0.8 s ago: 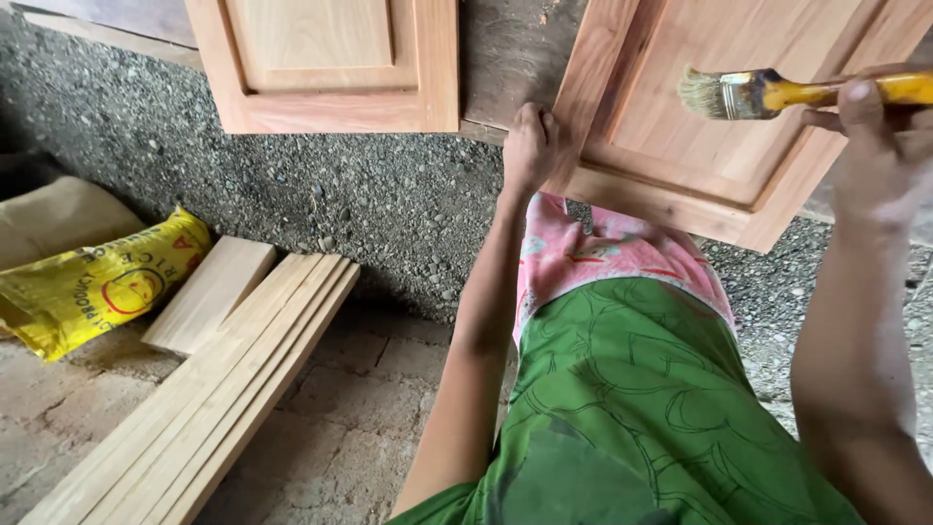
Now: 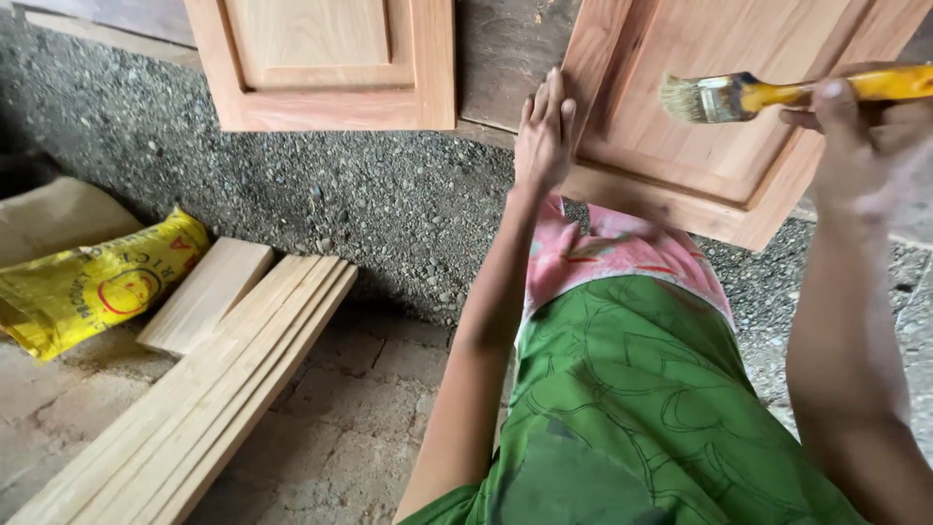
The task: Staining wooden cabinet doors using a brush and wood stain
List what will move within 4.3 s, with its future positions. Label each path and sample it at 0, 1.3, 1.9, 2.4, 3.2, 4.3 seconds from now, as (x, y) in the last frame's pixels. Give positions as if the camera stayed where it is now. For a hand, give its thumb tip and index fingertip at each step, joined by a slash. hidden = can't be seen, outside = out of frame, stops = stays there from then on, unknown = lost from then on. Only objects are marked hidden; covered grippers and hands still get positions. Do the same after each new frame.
yellow-handled paintbrush: (780, 93) (553, 194) (569, 180) (555, 204) (601, 116) outside
left hand: (569, 107)/(556, 75) (493, 226)/(510, 216) (487, 236)/(504, 225) (485, 238)/(501, 226) (484, 237)/(500, 224) (560, 207)/(547, 201)
right hand: (828, 75)/(827, 84) (552, 210)/(553, 197) (563, 186)/(573, 176) (556, 198)/(561, 190) (610, 135)/(617, 146) outside

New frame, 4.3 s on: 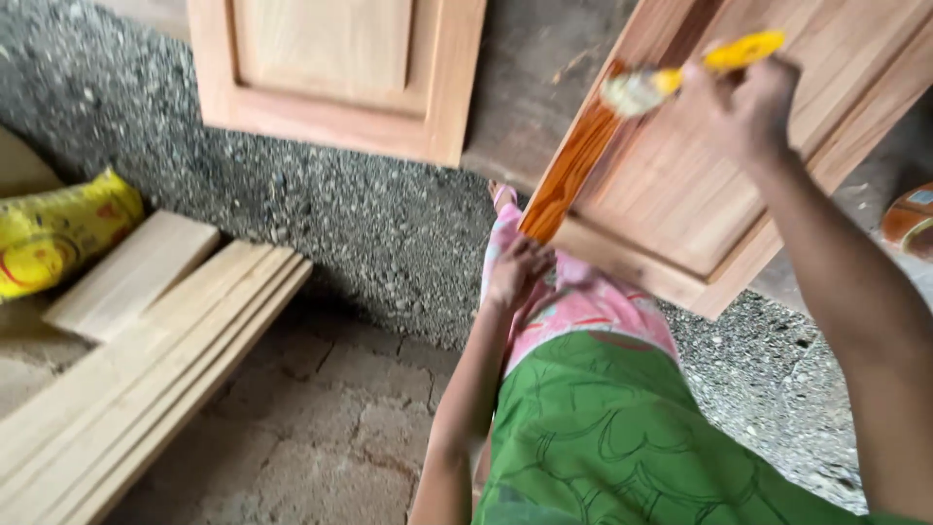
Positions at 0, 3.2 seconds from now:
left hand: (543, 255)/(532, 247) (574, 257)/(562, 255)
right hand: (699, 61)/(708, 60) outside

